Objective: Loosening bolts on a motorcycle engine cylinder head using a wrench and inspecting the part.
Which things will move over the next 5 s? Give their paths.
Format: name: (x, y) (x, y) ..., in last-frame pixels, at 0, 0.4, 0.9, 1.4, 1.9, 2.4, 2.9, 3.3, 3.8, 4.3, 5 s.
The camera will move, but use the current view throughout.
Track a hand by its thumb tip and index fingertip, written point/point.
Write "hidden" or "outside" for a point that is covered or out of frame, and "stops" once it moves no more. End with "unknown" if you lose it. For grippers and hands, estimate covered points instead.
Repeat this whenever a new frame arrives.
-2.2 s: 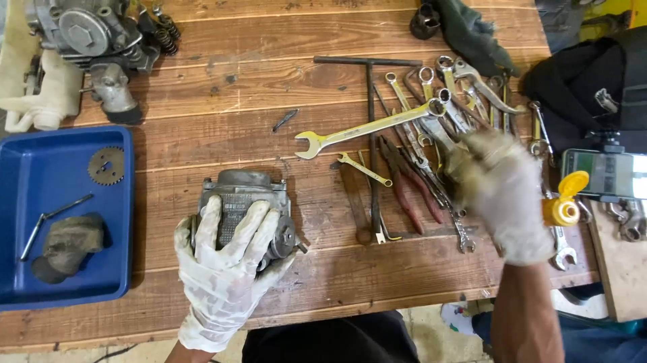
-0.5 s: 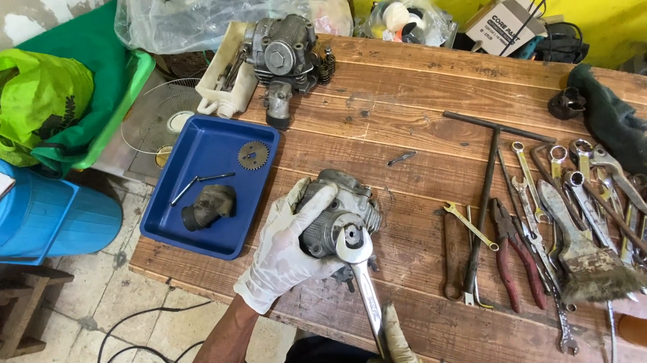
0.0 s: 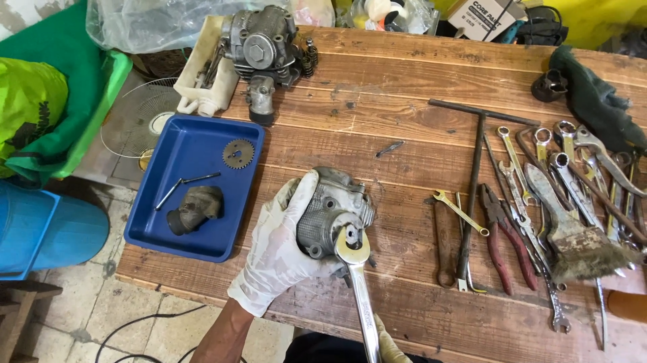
grey metal cylinder head: (332, 217) (329, 216) (334, 231) (340, 213) (333, 206) (328, 215) (328, 220) (338, 228) (348, 228) (353, 221) (343, 222)
large combination wrench: hidden hidden (415, 200) (244, 216) (511, 307) (399, 298) (399, 283) (421, 188) (461, 198) (415, 311) (421, 297)
round metal valve cap: hidden hidden (352, 254) (350, 225) (348, 200) (341, 222) (344, 223) (360, 246) (369, 258) (398, 239) (370, 239)
left hand: (348, 264)/(315, 169) (342, 268)/(319, 170) (338, 283)/(325, 191) (353, 264)/(331, 183) (344, 231)/(308, 153) (340, 249)/(293, 173) (340, 252)/(299, 177) (349, 277)/(327, 179) (371, 273)/(336, 197) (386, 259)/(351, 193) (365, 263)/(322, 191)

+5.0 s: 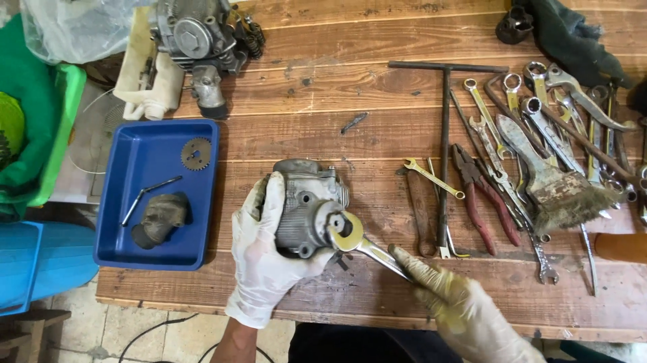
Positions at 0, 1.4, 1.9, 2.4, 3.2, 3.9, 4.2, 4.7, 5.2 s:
grey metal cylinder head: (307, 209) (321, 214) stops
large combination wrench: (404, 270) (478, 187) stops
round metal valve cap: (335, 223) (358, 228) (360, 231) (365, 230) (408, 242) (256, 217) (153, 162) (156, 169) (156, 169)
left hand: (334, 248)/(272, 181) (348, 260)/(306, 187) (351, 260)/(307, 187) (354, 259)/(307, 190) (337, 269)/(319, 236) (277, 207)/(265, 209) (164, 164)/(133, 142) (330, 284)/(343, 195) (350, 256)/(332, 184)
right hand: (412, 294)/(399, 256) (346, 255)/(361, 207) (346, 257)/(358, 203) (354, 246)/(366, 206) (441, 236)/(401, 213) (421, 257)/(395, 234) (403, 245)/(399, 230) (427, 216)/(429, 198) (492, 216)/(485, 175)

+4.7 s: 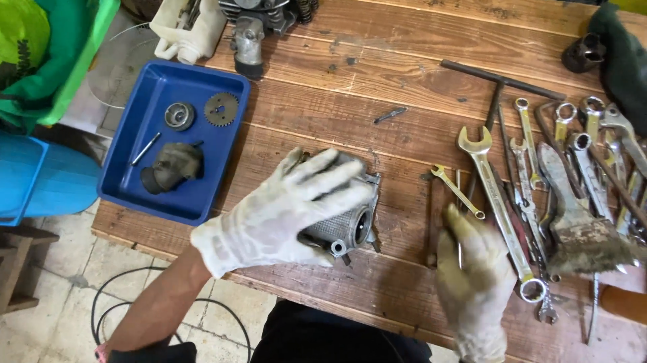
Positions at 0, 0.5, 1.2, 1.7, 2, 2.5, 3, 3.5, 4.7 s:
grey metal cylinder head: (334, 207) (332, 204) (330, 200) (336, 188) (339, 189) (338, 183) (321, 165) (327, 174) (341, 189)
large combination wrench: (500, 212) (498, 209) (535, 219) (391, 305) (387, 304) (379, 288) (374, 252) (427, 205) (398, 292)
round metal valve cap: hidden hidden (325, 240) (355, 219) (351, 221) (350, 212) (345, 180) (340, 198) (352, 222)
left hand: (332, 274)/(370, 189) (360, 251)/(358, 174) (315, 256)/(338, 170) (334, 233)/(346, 145) (333, 261)/(358, 159) (334, 229)/(363, 166) (309, 211)/(350, 139) (314, 219)/(355, 148) (336, 241)/(367, 172)
right hand: (445, 229)/(456, 212) (508, 245)/(512, 202) (517, 261)/(549, 210) (391, 308)/(387, 296) (385, 302)/(375, 296) (377, 290)/(374, 282) (373, 256)/(360, 255) (433, 222)/(417, 215) (396, 299)/(388, 295)

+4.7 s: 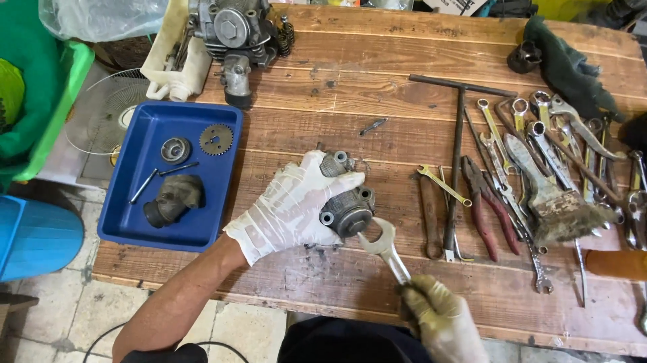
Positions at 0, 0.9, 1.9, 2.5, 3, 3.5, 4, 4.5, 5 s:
large combination wrench: (406, 284) (433, 257) (491, 186) (498, 193) stops
round metal valve cap: (355, 223) (355, 223) (357, 222) (354, 220) (356, 220) (357, 221) (357, 221) (355, 223) (395, 240)
left hand: (342, 244)/(362, 175) (341, 238)/(360, 174) (343, 240)/(362, 172) (325, 241)/(361, 166) (326, 246)/(360, 164) (326, 247)/(360, 166) (330, 246)/(361, 166) (323, 244)/(360, 166) (329, 258)/(352, 163)
right hand: (405, 293)/(396, 291) (449, 271)/(428, 253) (493, 186)/(491, 153) (340, 233)/(367, 199) (336, 234)/(374, 200) (338, 237)/(370, 200) (337, 239)/(374, 197) (347, 230)/(362, 198) (385, 263)/(412, 220)

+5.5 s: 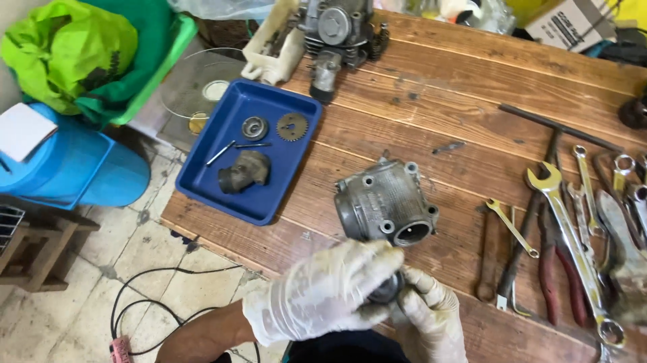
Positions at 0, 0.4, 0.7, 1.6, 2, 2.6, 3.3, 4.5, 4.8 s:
grey metal cylinder head: (385, 204) (385, 204) (385, 204) (385, 204) (386, 204) (381, 188) (381, 168) (409, 126) (405, 119)
round metal valve cap: (384, 286) (282, 148) (280, 145) (252, 127) stops
left hand: (391, 305)/(399, 253) (291, 158)/(279, 131) (287, 154)/(274, 126) (346, 181)/(355, 136) (373, 252)/(376, 162) (363, 215)/(368, 142) (364, 172)/(371, 123) (396, 82)/(387, 96) (392, 72)/(387, 86)
right hand: (407, 300)/(404, 270) (419, 295)/(402, 277) (440, 297)/(426, 280) (428, 268)/(441, 241) (408, 248)/(434, 217) (413, 226)/(441, 193) (422, 204)/(426, 162) (449, 120)/(495, 103) (447, 106)/(436, 105)

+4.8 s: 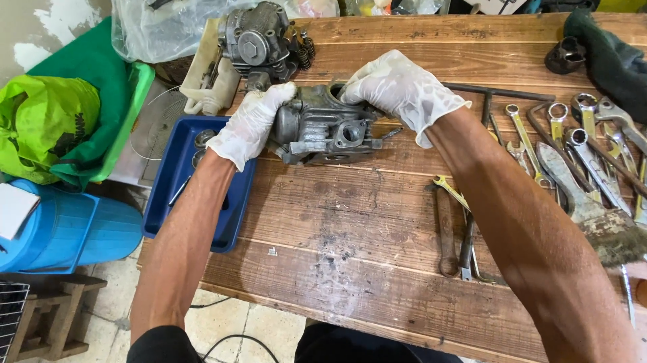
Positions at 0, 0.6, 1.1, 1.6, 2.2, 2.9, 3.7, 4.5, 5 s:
grey metal cylinder head: (323, 123) (313, 123) (316, 124) (308, 122) (318, 117) (313, 136) (338, 213) (343, 218) (345, 219)
left hand: (294, 84)/(301, 96) (274, 84)/(299, 96) (316, 139)/(308, 79) (320, 142)/(290, 82) (328, 119)/(305, 71) (319, 169)/(308, 95) (377, 267)/(349, 252) (297, 264)/(291, 248) (322, 246)/(317, 225)
right hand: (350, 104)/(342, 104) (317, 139)/(323, 104) (331, 111)/(358, 69) (331, 153)/(339, 153) (255, 228)/(261, 220) (345, 184)/(346, 109) (370, 233)/(385, 178) (354, 198)/(355, 155) (363, 203)/(364, 164)

